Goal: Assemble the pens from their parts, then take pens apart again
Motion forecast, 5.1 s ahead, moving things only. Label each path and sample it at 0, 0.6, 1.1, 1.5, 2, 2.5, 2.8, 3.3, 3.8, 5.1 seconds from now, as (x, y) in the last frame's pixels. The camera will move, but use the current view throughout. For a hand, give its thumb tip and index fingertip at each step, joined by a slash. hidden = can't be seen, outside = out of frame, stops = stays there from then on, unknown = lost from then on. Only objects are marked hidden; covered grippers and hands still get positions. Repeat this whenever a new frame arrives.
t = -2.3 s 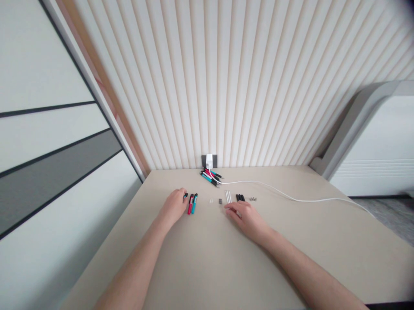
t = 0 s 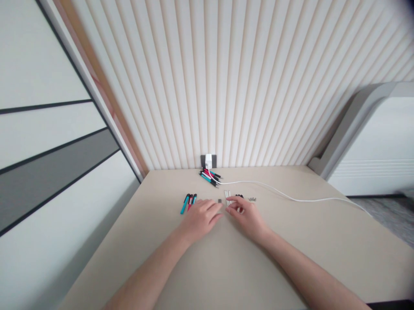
teal pen with black clip: (208, 178) (208, 178) (208, 178) (208, 178) (208, 178) (208, 178) (208, 178) (208, 178) (207, 179) (217, 199)
left hand: (220, 214)/(223, 207) (222, 213)/(222, 211) (206, 204)/(207, 203) (208, 204)/(209, 202) (208, 204)/(209, 203) (208, 204)/(210, 201) (211, 204)/(213, 204) (216, 211)/(216, 216) (216, 211)/(216, 216) (211, 201)/(211, 201)
right hand: (229, 207)/(226, 201) (227, 208)/(225, 202) (230, 214)/(226, 209) (231, 214)/(227, 213) (231, 213)/(227, 212) (230, 213)/(227, 212) (229, 204)/(227, 205) (218, 188)/(216, 189) (221, 185)/(219, 187) (237, 204)/(236, 207)

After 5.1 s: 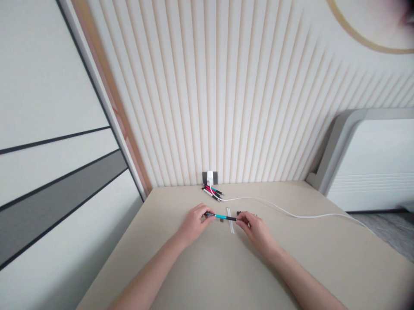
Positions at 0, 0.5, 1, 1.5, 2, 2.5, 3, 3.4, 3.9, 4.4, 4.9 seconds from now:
teal pen with black clip: (219, 216) (217, 225) (219, 227) (222, 228) (221, 227) (222, 226) (220, 225) (221, 225) (220, 223) stops
silver pen tip: hidden hidden hidden hidden hidden hidden hidden hidden (239, 221) (239, 219) (262, 210)
left hand: (215, 218)/(214, 218) (210, 227)/(210, 226) (212, 229)/(214, 227) (215, 233)/(216, 231) (214, 230)/(215, 230) (214, 229)/(216, 227) (212, 226)/(214, 224) (215, 227)/(215, 225) (213, 226)/(213, 224) stops
right hand: (239, 221)/(239, 224) (236, 226)/(230, 227) (236, 226)/(234, 234) (240, 221)/(243, 234) (241, 225)/(239, 230) (240, 218)/(240, 233) (238, 219)/(241, 237) (240, 222)/(242, 230) (239, 222)/(238, 226) (239, 221)/(238, 219) (265, 212)/(261, 213)

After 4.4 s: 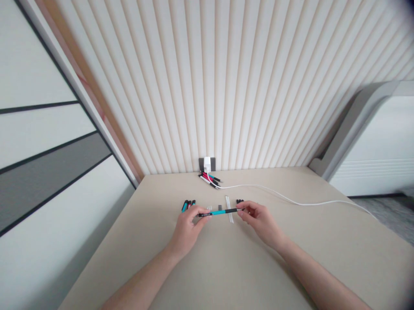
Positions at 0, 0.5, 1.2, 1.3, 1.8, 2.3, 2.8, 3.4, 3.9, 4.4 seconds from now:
teal pen with black clip: (216, 213) (215, 211) (216, 211) (216, 211) (218, 214) (219, 216) (219, 219) (220, 223) (220, 221) (218, 220)
black pen grip: (231, 210) (230, 208) (229, 209) (230, 209) (232, 212) (232, 216) (233, 217) stops
silver pen tip: (238, 209) (262, 198) (258, 203) stops
left hand: (209, 216)/(209, 215) (209, 215)/(210, 214) (209, 215)/(210, 214) (209, 215)/(210, 214) (210, 216)/(211, 214) (211, 219)/(212, 217) (213, 222)/(212, 221) (215, 226)/(214, 224) (215, 224)/(212, 228) (211, 222)/(210, 221)
right hand: (238, 211)/(236, 209) (265, 200)/(260, 200) (262, 205)/(257, 202) (261, 205)/(256, 202) (250, 204)/(244, 203) (238, 215)/(238, 226) (239, 216)/(237, 223) (237, 220)/(239, 234) (239, 220)/(235, 222) (236, 223)/(237, 220)

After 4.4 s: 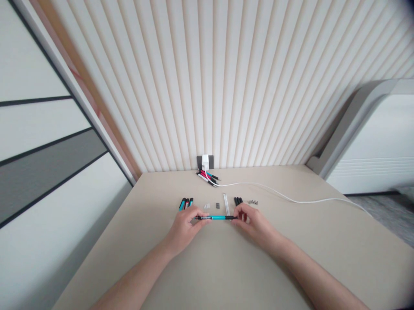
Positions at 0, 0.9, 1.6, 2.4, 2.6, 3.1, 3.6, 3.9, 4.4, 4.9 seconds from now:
teal pen with black clip: (215, 218) (216, 219) (214, 215) (216, 220) (217, 227) (214, 225) (216, 221) (216, 221) (211, 222) (207, 216)
black pen grip: (231, 218) (233, 218) (234, 213) (235, 211) (230, 218) (233, 213) (234, 212) (233, 212) (234, 210) (248, 197)
white ink refill: hidden hidden hidden (227, 215) (226, 216) (224, 219) (223, 217) (223, 217) (222, 216) (220, 206)
left hand: (209, 220)/(207, 219) (210, 220)/(209, 221) (209, 217)/(208, 218) (209, 226)/(219, 217) (211, 233)/(224, 220) (208, 229)/(223, 219) (206, 227)/(221, 218) (208, 225)/(220, 219) (209, 226)/(224, 220) (205, 221)/(220, 212)
right hand: (233, 221)/(234, 218) (232, 223)/(230, 218) (234, 216)/(233, 214) (237, 211)/(233, 209) (231, 219)/(227, 217) (234, 214)/(231, 212) (236, 212)/(233, 210) (234, 213)/(232, 211) (236, 211)/(233, 210) (248, 198)/(246, 188)

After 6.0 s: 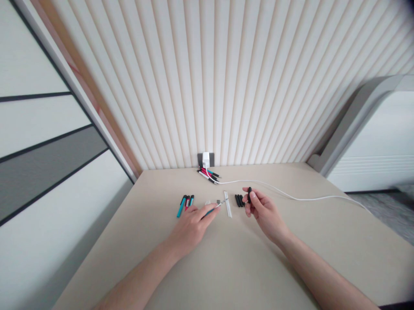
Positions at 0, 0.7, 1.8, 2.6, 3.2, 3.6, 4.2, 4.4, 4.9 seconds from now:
small metal spring: (226, 199) (226, 199) (226, 199) (226, 200) (225, 205) (230, 202) (238, 197) (237, 204) (231, 208)
right hand: (252, 193)/(244, 191) (248, 197)/(247, 195) (250, 206)/(245, 202) (249, 207)/(243, 203) (233, 218)/(221, 208) (238, 211)/(228, 202) (242, 205)/(236, 199) (240, 205)/(237, 206) (235, 212)/(228, 211)

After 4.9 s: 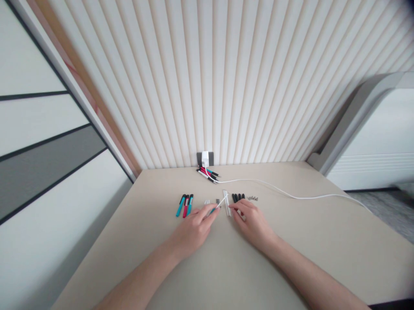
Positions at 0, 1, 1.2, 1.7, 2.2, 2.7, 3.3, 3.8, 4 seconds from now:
teal pen with black clip: (212, 212) (205, 202) stops
white ink refill: (222, 201) (212, 191) stops
small metal spring: (231, 207) (218, 211) (222, 205) (224, 207) (222, 205) stops
left hand: (208, 222)/(224, 211) (201, 214)/(213, 201) stops
right hand: (235, 211)/(228, 210) (221, 214)/(220, 216) (224, 210)/(222, 212) (226, 212)/(224, 215) (228, 209)/(224, 211) (225, 207)/(223, 209) (226, 209)/(220, 207) (231, 208)/(227, 206) (231, 210)/(227, 208)

